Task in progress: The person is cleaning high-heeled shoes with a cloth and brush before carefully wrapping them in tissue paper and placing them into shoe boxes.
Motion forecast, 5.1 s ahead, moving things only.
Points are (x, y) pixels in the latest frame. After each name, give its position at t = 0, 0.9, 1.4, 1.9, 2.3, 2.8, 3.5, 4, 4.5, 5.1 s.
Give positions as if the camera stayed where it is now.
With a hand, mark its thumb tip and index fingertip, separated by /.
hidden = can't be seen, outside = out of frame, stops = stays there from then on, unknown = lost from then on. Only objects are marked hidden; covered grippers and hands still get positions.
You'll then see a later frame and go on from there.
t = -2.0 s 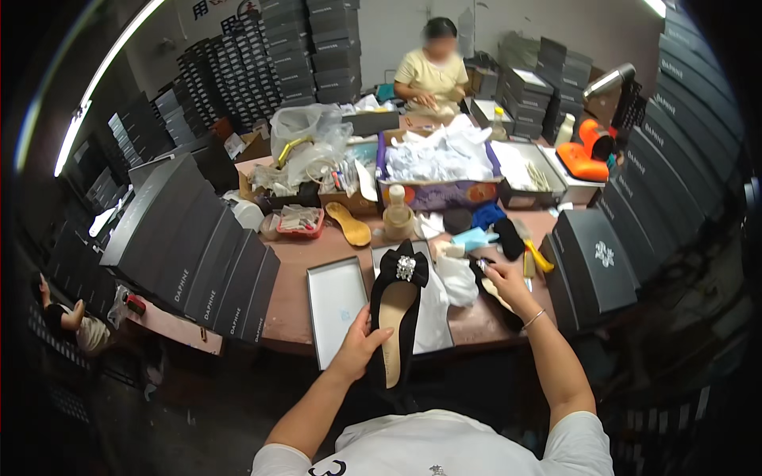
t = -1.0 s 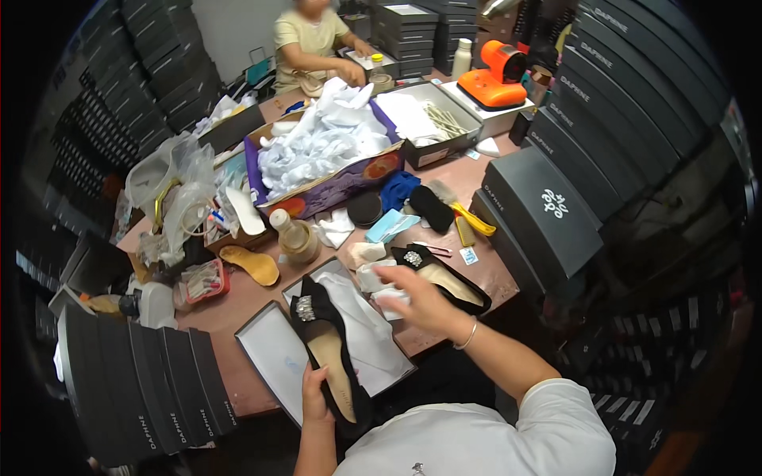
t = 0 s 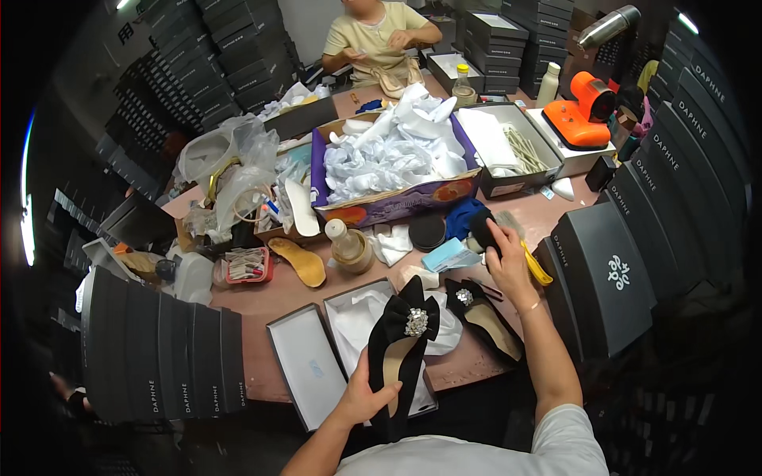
black pointed heeled shoe with jeweled bow: (399, 353) (359, 375) (345, 377) (345, 377) (351, 371) (328, 374) (365, 335) (355, 360) (346, 360) (318, 348)
black oval sponge pad: (486, 233) (364, 357) (387, 327) (380, 333) (355, 405) (453, 319) (510, 285) stops
off-white rag: (510, 224) (510, 224) (510, 224) (510, 224) (510, 224) (510, 224) (491, 233) (442, 296) (358, 382) (446, 266)
left hand: (397, 383)/(382, 340) (355, 375)/(373, 380) (353, 378)/(362, 364) (349, 376)/(356, 365) (349, 369)/(357, 362) (332, 365)/(340, 343) (362, 339)/(382, 315) (350, 390)/(354, 335) (343, 390)/(340, 340) (309, 364)/(319, 332)
right hand: (491, 252)/(486, 223) (391, 379)/(374, 353) (411, 338)/(395, 311) (408, 343)/(386, 319) (393, 416)/(367, 399) (469, 337)/(461, 315) (498, 215)/(500, 213) (442, 287)/(438, 282) (356, 389)/(355, 381) (411, 284)/(412, 278)

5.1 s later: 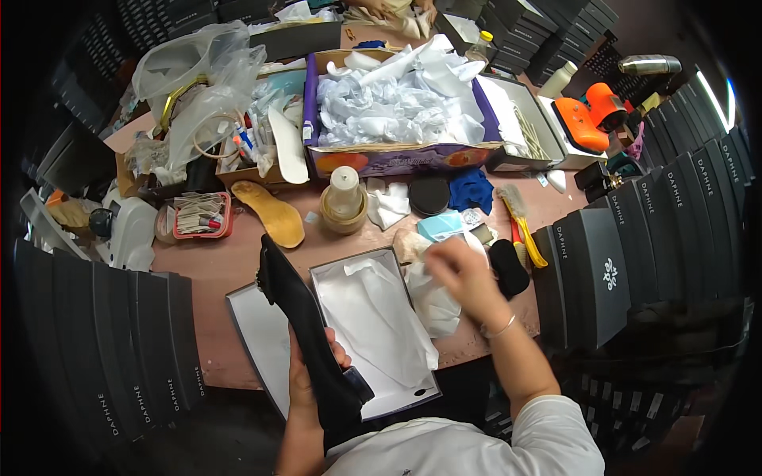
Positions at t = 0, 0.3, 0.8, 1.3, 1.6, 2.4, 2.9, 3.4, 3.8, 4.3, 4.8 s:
black pointed heeled shoe with jeweled bow: (310, 337) (319, 327) (355, 349) (383, 375) (395, 391) (388, 388) (352, 376) (333, 381) (330, 352) (323, 362) (294, 378)
black oval sponge pad: (508, 268) (508, 268) (508, 268) (508, 268) (508, 268) (508, 268) (508, 268) (508, 268) (505, 264) (407, 391) (372, 415)
off-white rag: (468, 246) (506, 211) (511, 202) stops
small gray-brown eraser block: hidden hidden (475, 232) (455, 342) (412, 426) (408, 435) (450, 351) (464, 217) (460, 222) (455, 228) (455, 228)
left hand: (307, 363)/(303, 313) (317, 349)/(337, 326) (342, 365)/(355, 324) (383, 392)/(374, 347) (408, 408)/(388, 360) (401, 404)/(385, 360) (363, 388)/(351, 349) (336, 379)/(342, 346) (341, 346)/(338, 317) (339, 359)/(334, 323) (296, 371)/(295, 340)
right hand: (430, 262)/(431, 255) (518, 171)/(517, 165) (488, 238)/(483, 225) (455, 361)/(454, 338) (426, 427)/(422, 425) (429, 431)/(430, 432) (440, 362)/(447, 350) (461, 224)/(468, 212) (505, 260)/(512, 244) (411, 405)/(401, 395) (384, 423)/(364, 417)

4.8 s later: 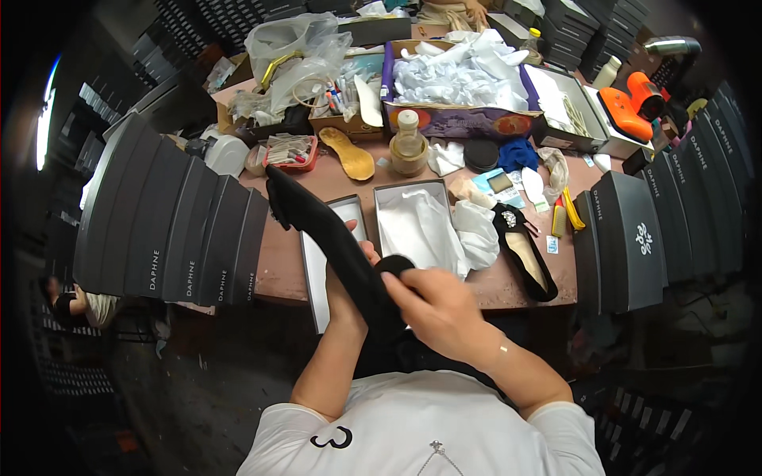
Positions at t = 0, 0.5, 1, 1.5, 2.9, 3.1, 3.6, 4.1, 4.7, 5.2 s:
black pointed heeled shoe with jeweled bow: (341, 252) (329, 255) (331, 256) (369, 229) (384, 283) (389, 272) (397, 260) (348, 269) (377, 275) (385, 270)
black oval sponge pad: (396, 273) (406, 305) (442, 304) (420, 278) (434, 350) (502, 248) (546, 208) stops
tan insole-shaped cloth: (349, 154) (349, 154) (349, 154) (349, 154) (349, 154) (349, 154) (349, 154) (359, 151) (389, 244) (415, 251)
left hand: (345, 241)/(351, 224) (329, 243)/(333, 229) (332, 243)/(338, 221) (333, 250)/(352, 219) (353, 269)/(401, 251) (337, 246)/(401, 238) (352, 229)/(411, 235) (308, 246)/(361, 237) (330, 241)/(387, 232) (347, 235)/(399, 236)
right hand: (407, 305)/(389, 279) (412, 332)/(395, 312) (446, 314)/(443, 289) (420, 288)/(409, 274) (393, 329)/(389, 322) (490, 261)/(499, 234) (457, 185)/(461, 171) (383, 171)/(373, 167) (382, 252)/(379, 223) (414, 255)/(410, 250)

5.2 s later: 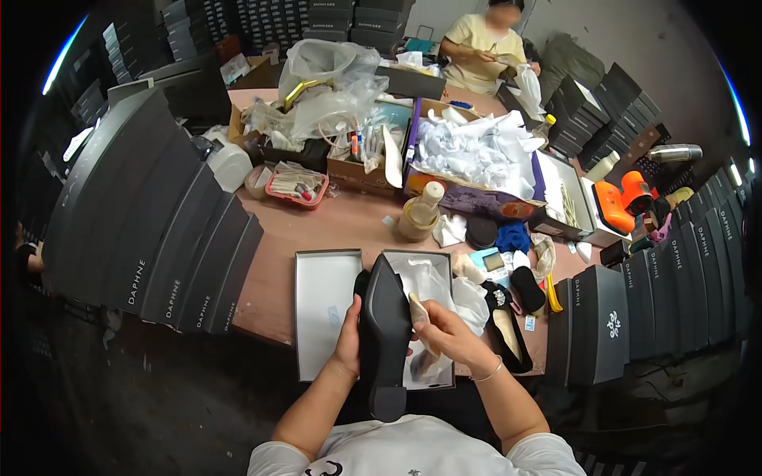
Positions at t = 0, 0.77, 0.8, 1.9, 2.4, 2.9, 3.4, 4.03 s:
black pointed heeled shoe with jeweled bow: (385, 333) (377, 321) (376, 322) (362, 352) (378, 381) (372, 394) (370, 396) (374, 388)
tan insole-shaped cloth: (420, 321) (434, 186) (431, 185) (434, 193) (403, 381) (392, 383) (406, 401) (368, 378)
left hand: (352, 294)/(401, 302) (339, 279)/(390, 284) (338, 280)/(389, 285) (336, 308)/(383, 312) (372, 337)/(406, 338) (367, 348)/(400, 346) (365, 359)/(403, 355) (362, 349)/(397, 349)
right hand: (417, 324)/(411, 318) (435, 192)/(435, 180) (430, 194)/(431, 182) (425, 207)/(428, 188) (394, 395)/(397, 386) (389, 386)/(390, 380) (406, 413)/(405, 409) (377, 409)/(378, 406)

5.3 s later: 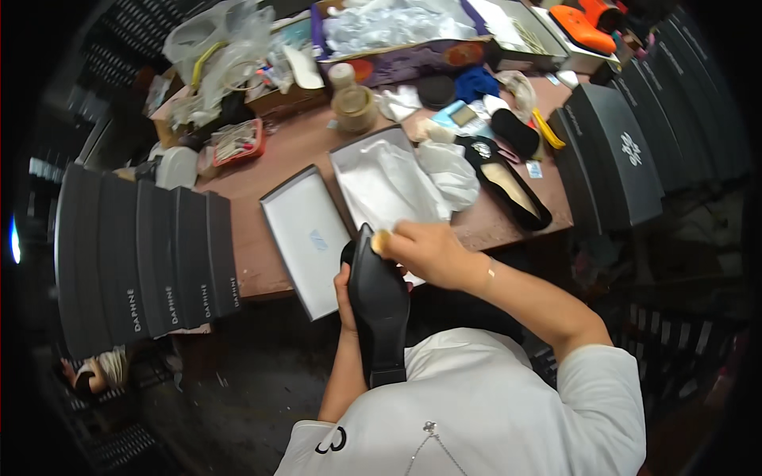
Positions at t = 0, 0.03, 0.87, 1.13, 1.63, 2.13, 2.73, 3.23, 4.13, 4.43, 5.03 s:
black pointed heeled shoe with jeweled bow: (379, 305) (383, 308) (334, 276) (329, 236) (316, 244) stops
black pointed heeled shoe with jeweled bow: (506, 183) (506, 183) (506, 183) (506, 183) (528, 189) (387, 241) (395, 294) (391, 296) (386, 300) (382, 301) (399, 300)
tan insole-shaped cloth: (382, 243) (386, 247) (456, 213) (528, 259) (557, 243) (482, 299) (388, 300) (399, 310) (371, 243) (382, 268) (381, 314)
left hand: (339, 264)/(386, 251) (338, 266)/(385, 251) (302, 225)/(328, 215) (338, 190)/(307, 167) (417, 182)/(432, 178) (304, 219)/(352, 179) (361, 244)/(404, 240) (357, 249)/(402, 241) (352, 252)/(396, 240) (351, 251)/(394, 247) (364, 248)/(407, 246)
right hand: (410, 308)/(403, 302) (408, 310)/(401, 303) (443, 161)/(435, 170) (519, 197)/(515, 202) (543, 212)/(548, 212) (453, 258)/(449, 265) (393, 300)/(396, 291) (411, 295)/(408, 291) (383, 265)/(379, 256) (391, 290)/(396, 280) (403, 326)/(388, 319)

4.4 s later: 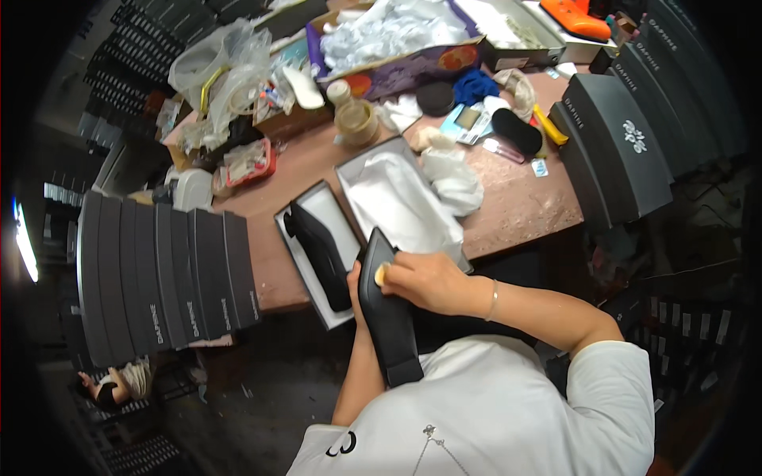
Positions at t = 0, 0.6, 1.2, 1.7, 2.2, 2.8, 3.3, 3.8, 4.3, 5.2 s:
black pointed heeled shoe with jeweled bow: (387, 307) (395, 307) (387, 299) (371, 309) (299, 263) (287, 238) (312, 262) (353, 199) (311, 156) (286, 256)
black oval sponge pad: (517, 132) (517, 132) (517, 132) (517, 132) (517, 132) (517, 132) (517, 132) (507, 130) (432, 100) (380, 265)
tan insole-shaped cloth: (383, 275) (386, 320) (395, 311) (438, 233) (392, 284) (376, 264) (416, 250) (506, 181) stops
left hand: (353, 260)/(394, 253) (365, 257)/(408, 251) (363, 255)/(406, 246) (371, 320)/(404, 288) (327, 275)/(348, 233) (323, 230)/(312, 217) (279, 248)/(313, 212) (344, 211)/(363, 200) (317, 173)/(328, 171) (276, 238)/(284, 211)
right hand: (390, 296)/(395, 285) (404, 330)/(389, 324) (412, 291)/(404, 283) (432, 241)/(430, 235) (386, 313)/(386, 304) (383, 287)/(378, 283) (427, 260)/(423, 253) (514, 142)/(512, 123) (433, 111)/(428, 98) (393, 274)/(368, 262)

